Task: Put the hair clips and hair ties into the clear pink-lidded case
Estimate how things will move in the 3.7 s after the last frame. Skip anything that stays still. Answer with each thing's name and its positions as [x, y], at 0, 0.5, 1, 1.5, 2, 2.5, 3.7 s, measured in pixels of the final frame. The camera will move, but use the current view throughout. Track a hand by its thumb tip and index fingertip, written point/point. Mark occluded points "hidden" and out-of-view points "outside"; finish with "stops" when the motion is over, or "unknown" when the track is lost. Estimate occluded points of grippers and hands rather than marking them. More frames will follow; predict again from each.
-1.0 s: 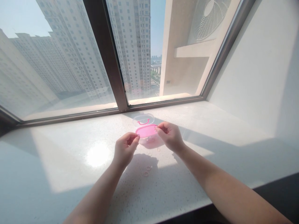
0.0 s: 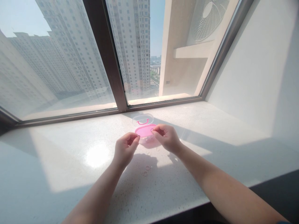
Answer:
small pink hair tie: [152, 131] [152, 131] [151, 132] [150, 133] [147, 137] [146, 137] [146, 142]
left hand: [139, 138]/[140, 140] [140, 138]/[141, 140] [140, 138]/[141, 140] [140, 139]/[141, 140] [142, 141]/[142, 141] [142, 141]/[143, 141] [145, 144]/[145, 144]
right hand: [153, 132]/[153, 136] [153, 132]/[153, 137] [153, 133]/[152, 138] [151, 134]/[151, 138] [149, 137]/[149, 143] [149, 138]/[148, 143] [149, 142]/[147, 147]

